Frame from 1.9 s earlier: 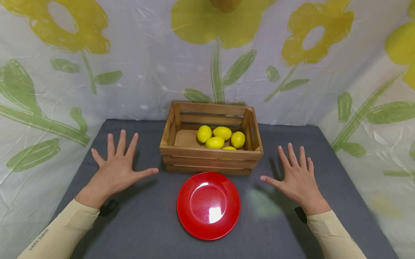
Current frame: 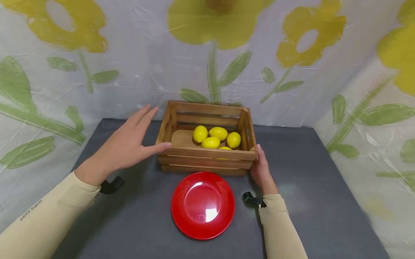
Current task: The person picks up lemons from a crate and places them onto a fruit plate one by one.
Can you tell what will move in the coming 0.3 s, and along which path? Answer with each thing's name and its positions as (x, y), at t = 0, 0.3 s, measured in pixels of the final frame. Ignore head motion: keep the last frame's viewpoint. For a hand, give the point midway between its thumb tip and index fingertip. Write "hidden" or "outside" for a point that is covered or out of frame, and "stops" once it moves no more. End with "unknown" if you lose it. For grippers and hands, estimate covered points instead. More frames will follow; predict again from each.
left hand: (160, 127) (187, 119)

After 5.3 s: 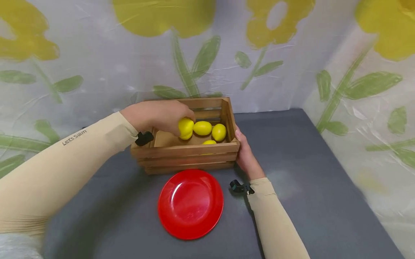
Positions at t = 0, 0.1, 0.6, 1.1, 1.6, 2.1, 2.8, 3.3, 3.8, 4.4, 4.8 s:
yellow lemon: (185, 127) (182, 127) (171, 137) (171, 157) (173, 179) (176, 189) (179, 188) (182, 190) (183, 191) (181, 192) (177, 203)
left hand: (183, 129) (180, 129) (170, 141) (168, 163) (170, 183) (171, 192) (175, 192) (176, 193) (177, 194) (180, 191) (187, 182)

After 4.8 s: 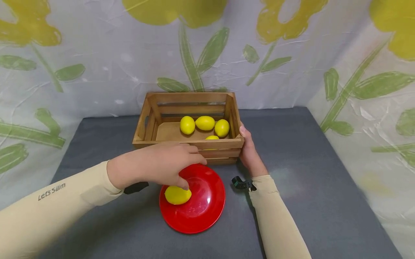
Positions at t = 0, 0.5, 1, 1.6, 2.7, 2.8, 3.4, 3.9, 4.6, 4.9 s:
left hand: (192, 178) (202, 142) (208, 126) (210, 132) (214, 137) (214, 137) (214, 139) (215, 141) (214, 140) (211, 135)

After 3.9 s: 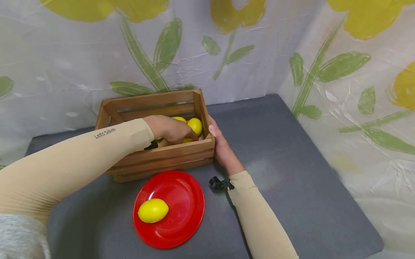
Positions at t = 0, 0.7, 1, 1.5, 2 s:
yellow lemon: (187, 141) (187, 141) (183, 138) (171, 130) (157, 126)
left hand: (186, 143) (185, 142) (180, 137) (168, 133) (156, 130)

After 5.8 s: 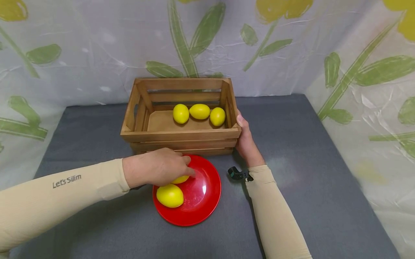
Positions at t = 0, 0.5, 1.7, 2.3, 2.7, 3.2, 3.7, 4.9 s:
left hand: (178, 182) (177, 182) (194, 166) (207, 123) (209, 111) (215, 112) (216, 116) (217, 119)

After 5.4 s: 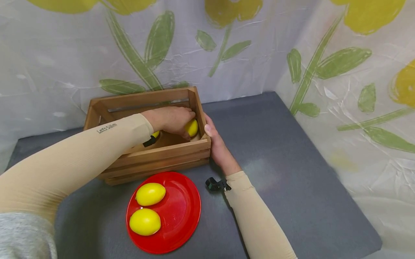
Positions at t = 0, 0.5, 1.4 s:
yellow lemon: (192, 128) (191, 128) (184, 123)

